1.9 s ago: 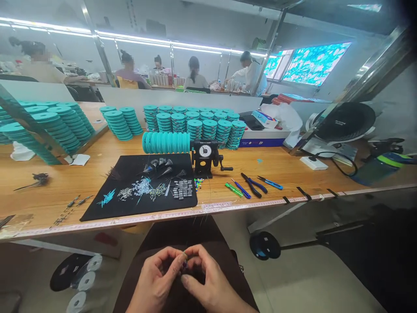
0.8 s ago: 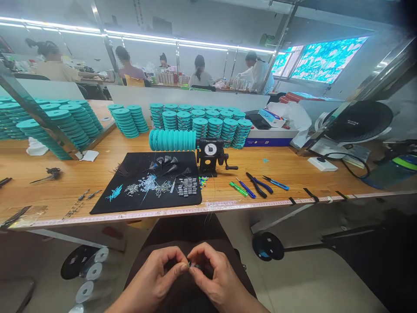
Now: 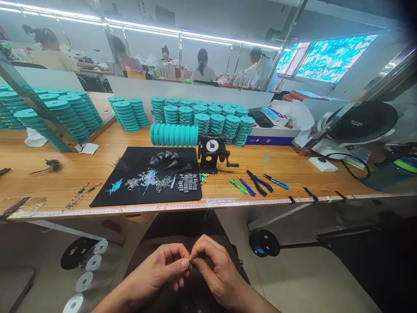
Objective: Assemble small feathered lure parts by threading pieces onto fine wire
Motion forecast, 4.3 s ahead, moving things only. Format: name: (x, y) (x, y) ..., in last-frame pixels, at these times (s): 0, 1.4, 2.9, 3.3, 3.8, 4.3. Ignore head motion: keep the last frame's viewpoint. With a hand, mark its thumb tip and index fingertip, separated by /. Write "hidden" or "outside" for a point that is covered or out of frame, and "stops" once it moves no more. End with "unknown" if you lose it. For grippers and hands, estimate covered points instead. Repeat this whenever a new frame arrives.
fine line with small teal fittings: (190, 260) (194, 260) (198, 259) (194, 256) (187, 245) (207, 218)
left hand: (191, 262)/(187, 268) (194, 261)/(191, 269) (199, 261)/(194, 269) (198, 255)/(188, 266) (187, 243)/(179, 255) (215, 206)/(207, 210)
right hand: (194, 259)/(193, 265) (195, 258)/(196, 264) (202, 259)/(203, 267) (210, 236)/(206, 240) (228, 212)/(227, 215) (212, 224)/(210, 231)

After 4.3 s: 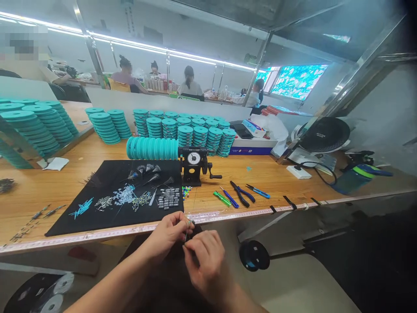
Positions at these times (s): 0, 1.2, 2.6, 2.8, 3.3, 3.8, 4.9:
fine line with small teal fittings: (186, 237) (190, 218) (176, 225) (178, 217) (188, 213) (188, 221) (192, 222)
left hand: (194, 223)/(186, 228) (191, 224)/(189, 230) (179, 221)/(175, 229) (176, 224)/(176, 229) (181, 218)/(190, 223) (187, 219)/(184, 229) (190, 224)/(189, 231)
right hand: (190, 245)/(187, 253) (197, 211)/(195, 218) (181, 232)/(174, 239) (184, 221)/(176, 224) (184, 209)/(182, 214) (190, 230)/(191, 234) (200, 203)/(198, 208)

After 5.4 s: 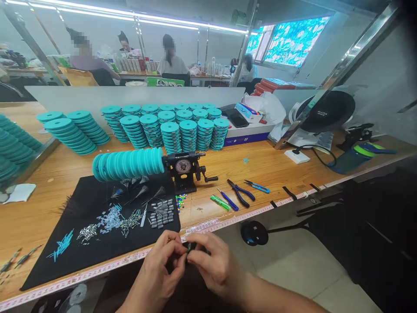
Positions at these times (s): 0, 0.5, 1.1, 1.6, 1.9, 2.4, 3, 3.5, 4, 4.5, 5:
fine line with small teal fittings: (189, 248) (187, 238) (187, 252) (182, 240) (182, 247) (184, 251) (184, 247) (185, 254) (185, 244) (186, 250) (181, 245)
left hand: (183, 253)/(186, 261) (183, 251)/(192, 253) (186, 255)/(186, 261) (176, 252)/(190, 250) (179, 250)/(180, 256) (181, 257)/(180, 262) (181, 252)/(182, 257) (184, 255)/(181, 261) (178, 252)/(188, 254) (184, 256)/(183, 263) (178, 255)/(188, 257)
right hand: (195, 257)/(186, 262) (182, 236)/(181, 241) (188, 268)/(190, 261) (178, 234)/(178, 237) (183, 228)/(185, 230) (190, 264)/(184, 270) (178, 229)/(179, 230) (191, 262)/(187, 268) (176, 238)/(177, 238) (186, 266)/(188, 263) (179, 238)/(177, 241)

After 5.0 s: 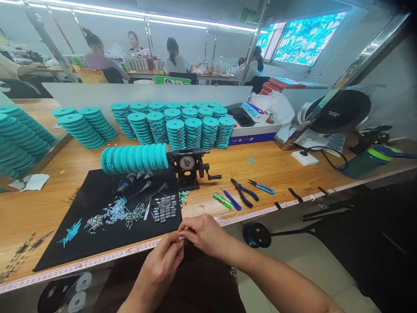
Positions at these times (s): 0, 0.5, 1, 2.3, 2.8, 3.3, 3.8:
fine line with small teal fittings: (182, 239) (187, 245) (187, 246) (183, 248) (183, 238) (188, 248) (187, 247)
left hand: (179, 248)/(190, 251) (183, 249)/(182, 253) (182, 252)/(182, 256) (179, 249)/(181, 254) (184, 249)/(192, 253) (188, 249)/(184, 254) (189, 250)/(184, 255)
right hand: (181, 232)/(179, 235) (190, 239)/(194, 244) (192, 255)/(184, 257) (189, 245)/(183, 251) (180, 233)/(180, 236) (190, 257)/(190, 257) (188, 259)/(188, 261)

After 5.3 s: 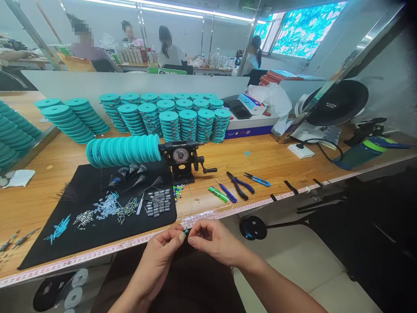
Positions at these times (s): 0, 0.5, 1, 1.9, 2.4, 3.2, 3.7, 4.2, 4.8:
fine line with small teal fittings: (186, 232) (188, 233) (188, 233) (180, 239) (181, 242) (170, 265) (177, 271) (178, 272) (174, 272)
left hand: (186, 234)/(185, 244) (188, 236)/(186, 250) (186, 233)/(194, 224) (181, 244)/(179, 253) (180, 247)/(179, 256) (168, 270)/(168, 280) (179, 268)/(181, 277) (181, 273)/(180, 274) (177, 274)/(173, 278)
right hand: (188, 243)/(190, 245) (187, 254)/(191, 248) (186, 243)/(190, 248) (178, 263)/(188, 259) (172, 266)/(184, 256) (183, 266)/(181, 269) (177, 272)/(179, 269) (175, 274)/(180, 270) (171, 274)/(176, 271)

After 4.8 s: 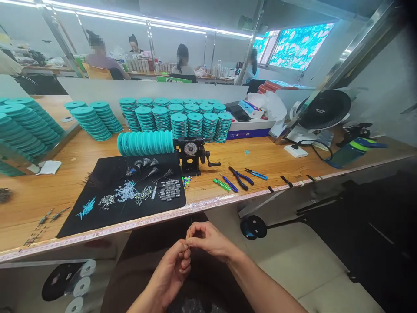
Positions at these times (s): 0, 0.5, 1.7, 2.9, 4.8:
fine line with small teal fittings: (187, 243) (184, 260) (188, 260) (189, 254) (188, 267)
needle tool with translucent handle: (154, 191) (154, 191) hidden (178, 266) (186, 286)
left hand: (190, 243)/(186, 248) (187, 264)/(181, 267) (159, 183)/(155, 180) (177, 264)/(189, 255) (183, 266)/(182, 271)
right hand: (185, 242)/(189, 242) (186, 267)/(183, 259) (193, 262)/(196, 263) (190, 252)/(194, 261) (193, 266)/(198, 274)

